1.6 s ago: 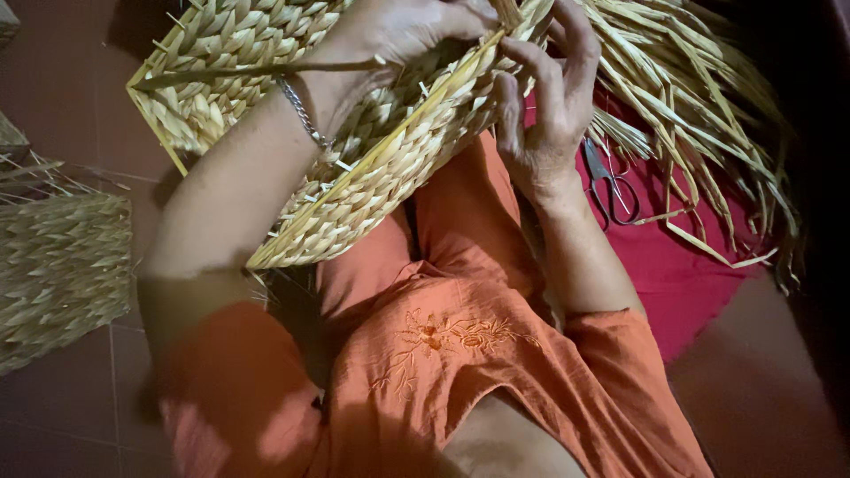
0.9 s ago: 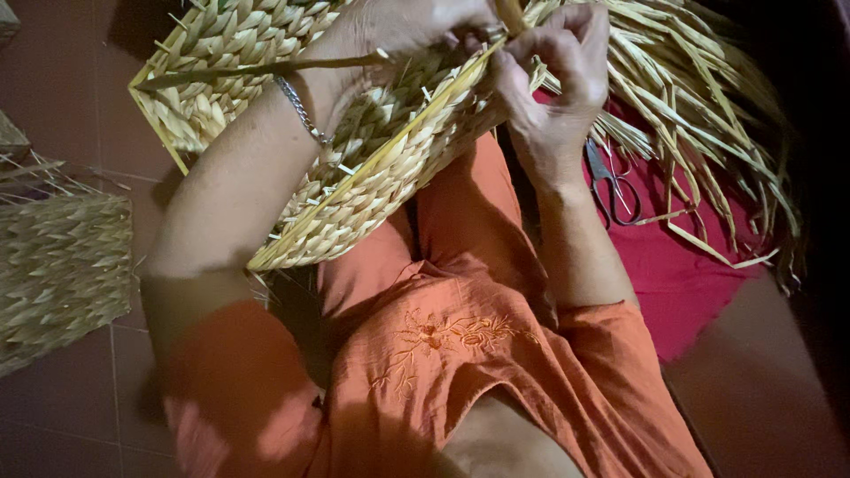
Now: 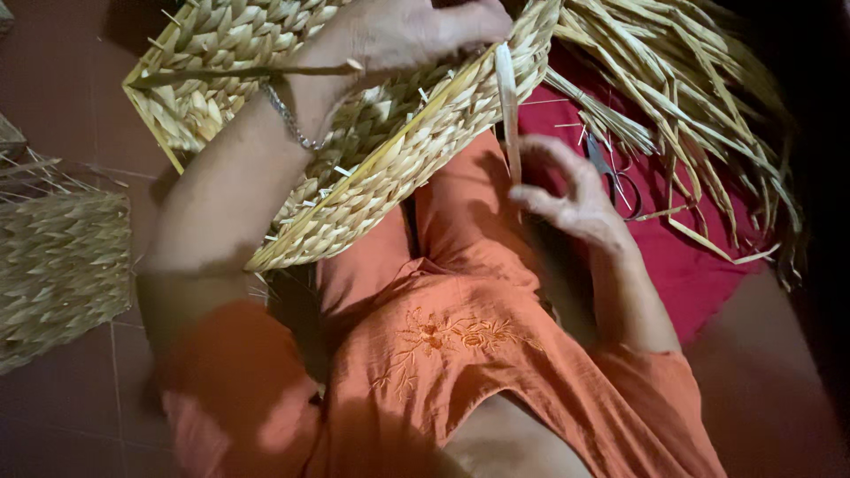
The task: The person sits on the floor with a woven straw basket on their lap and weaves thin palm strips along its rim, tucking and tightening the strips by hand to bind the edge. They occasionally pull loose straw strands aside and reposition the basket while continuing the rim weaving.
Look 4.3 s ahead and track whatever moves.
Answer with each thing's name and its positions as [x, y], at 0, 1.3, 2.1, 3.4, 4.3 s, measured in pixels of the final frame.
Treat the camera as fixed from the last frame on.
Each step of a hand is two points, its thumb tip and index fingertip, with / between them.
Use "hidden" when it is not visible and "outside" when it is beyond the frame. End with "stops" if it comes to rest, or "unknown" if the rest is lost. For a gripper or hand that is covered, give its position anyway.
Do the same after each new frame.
flat palm binding strip: [509, 106] [545, 21] [484, 19] stops
left hand: [495, 38]/[498, 39] [479, 62]/[474, 41] [427, 27]/[436, 18] [496, 37]/[509, 28] [486, 42]/[508, 37]
right hand: [520, 196]/[521, 154] [532, 53]/[548, 9] [489, 78]/[506, 50] [497, 76]/[500, 55] [497, 81]/[498, 58]

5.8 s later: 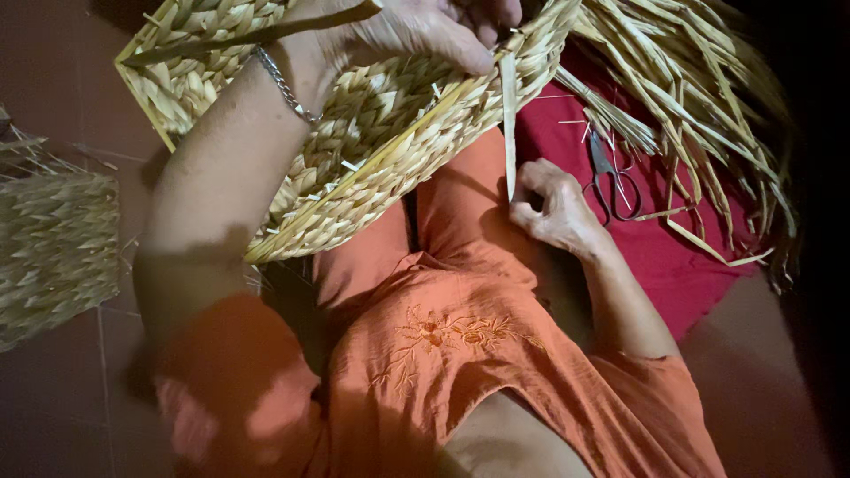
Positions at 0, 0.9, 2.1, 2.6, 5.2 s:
woven straw basket: [359, 106] [360, 118] [364, 119] [366, 137] [355, 112]
flat palm binding strip: [509, 119] [512, 79] [510, 107] [517, 146] [494, 19]
left hand: [496, 64]/[515, 28] [492, 31]/[506, 20] [495, 4]/[477, 14] [478, 41]/[490, 46] outside/[460, 7]
right hand: [519, 204]/[522, 196] [516, 77]/[513, 89] [509, 67]/[503, 83] [511, 88]/[503, 109] [495, 74]/outside

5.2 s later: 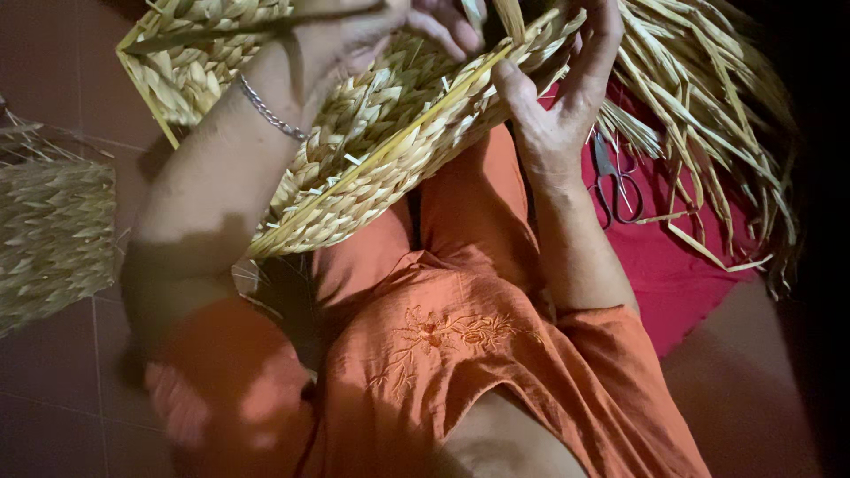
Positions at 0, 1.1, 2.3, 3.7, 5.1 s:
woven straw basket: [359, 106] [363, 106] [365, 112] [333, 79] [410, 59]
flat palm binding strip: [505, 16] [498, 19] [501, 119] [497, 141] outside
left hand: outside/[469, 3] [492, 49]/[495, 41] [489, 66]/[489, 52] [503, 66]/[489, 63] [324, 39]/[316, 49]
right hand: [502, 72]/outside [492, 68]/[516, 54] [513, 186]/[518, 162] [528, 143]/[508, 153] [573, 25]/[586, 22]

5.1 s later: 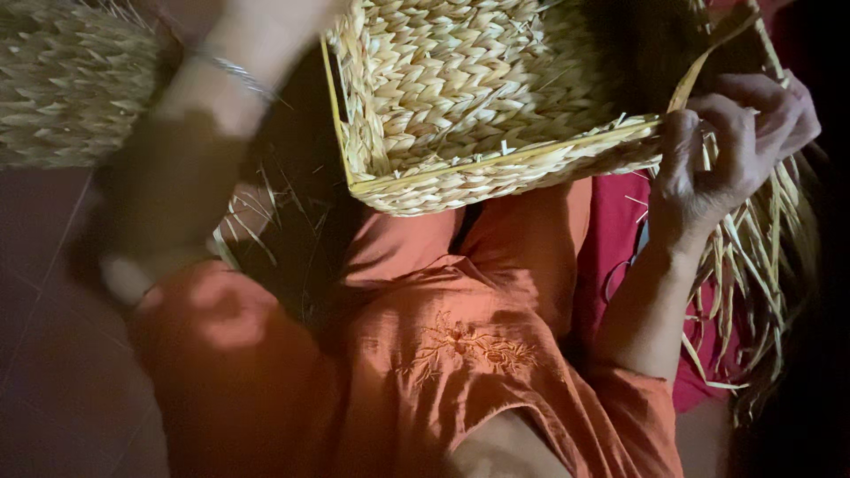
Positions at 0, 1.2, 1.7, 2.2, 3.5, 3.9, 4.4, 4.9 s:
woven straw basket: [511, 80] [484, 125] [472, 112] [465, 95] [465, 98] stops
flat palm binding strip: [701, 60] [701, 60] [636, 68] [606, 72] [623, 73] [604, 86] [579, 163] [573, 162]
left hand: [446, 27]/[434, 33] [483, 107]/[480, 94] unknown
right hand: [672, 114]/[683, 117] [634, 106]/[651, 113] [616, 107]/[633, 106] [575, 142]/[600, 133] [595, 133]/[614, 126] [589, 127]/[611, 133] [560, 223]/[572, 223] [541, 220]/[553, 204]

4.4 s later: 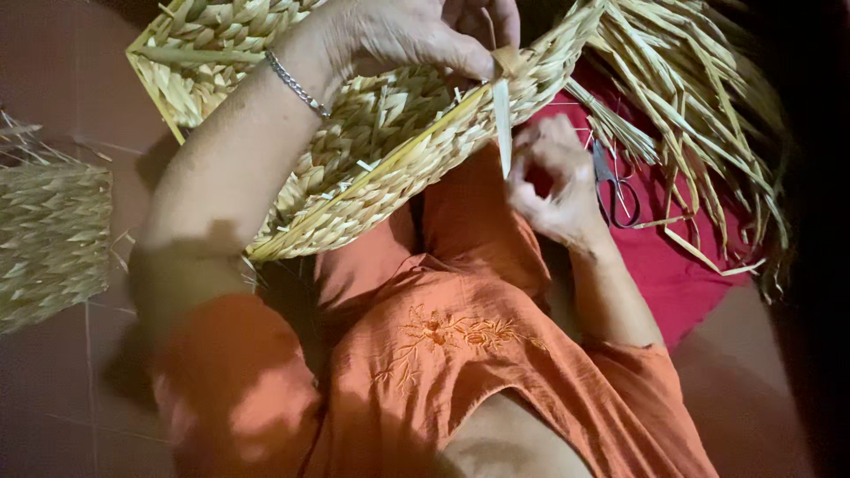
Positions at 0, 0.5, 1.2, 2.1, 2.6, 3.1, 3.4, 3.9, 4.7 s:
woven straw basket: [372, 106] [371, 109] [342, 94] [372, 130] [368, 112] [367, 113] [367, 116] stops
flat palm binding strip: [502, 119] [497, 120] [496, 152] [475, 44] [477, 41] [479, 37] stops
left hand: [495, 77]/[508, 65] [499, 68]/[491, 64] [483, 87]/[475, 75] [479, 11]/[485, 44] unknown
right hand: [515, 180]/[525, 176] [497, 184]/[502, 164] [490, 129]/[493, 152] [508, 86]/[522, 57] [497, 102]/[486, 86] [496, 102]/[486, 79] [497, 104]/[489, 82] [501, 104]/[480, 82] [481, 85]/[498, 77]

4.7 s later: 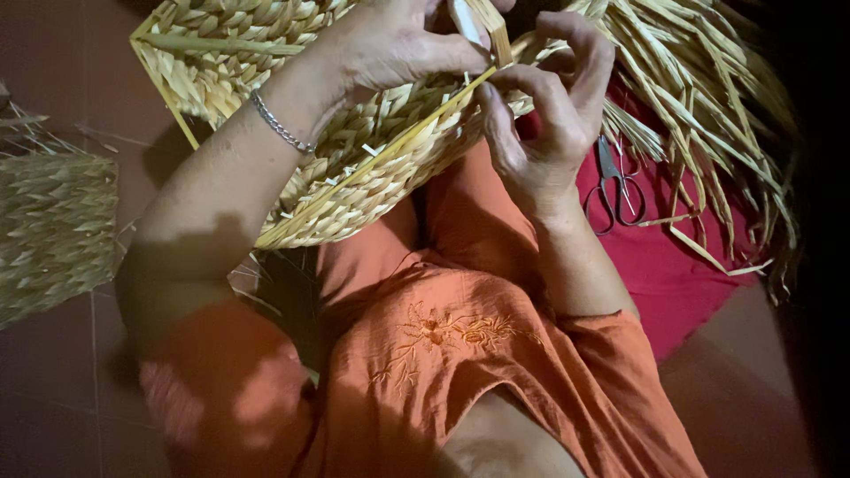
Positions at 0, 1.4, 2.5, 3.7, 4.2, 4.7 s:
woven straw basket: [372, 113] [372, 115] [346, 89] [312, 74] [376, 113] [377, 106]
flat palm binding strip: [486, 24] [503, 120] [488, 132] [431, 153] [463, 43] [473, 34]
left hand: [480, 62]/[504, 9] [487, 84]/[500, 41] [486, 84]/[497, 54] [455, 76]/[444, 73] outside/[445, 7] [420, 24]/[407, 16]
right hand: [486, 78]/[503, 70] [521, 159]/[531, 154] [483, 139]/[500, 164] [447, 194]/[461, 203] [489, 102]/[495, 80] [495, 98]/[488, 79]

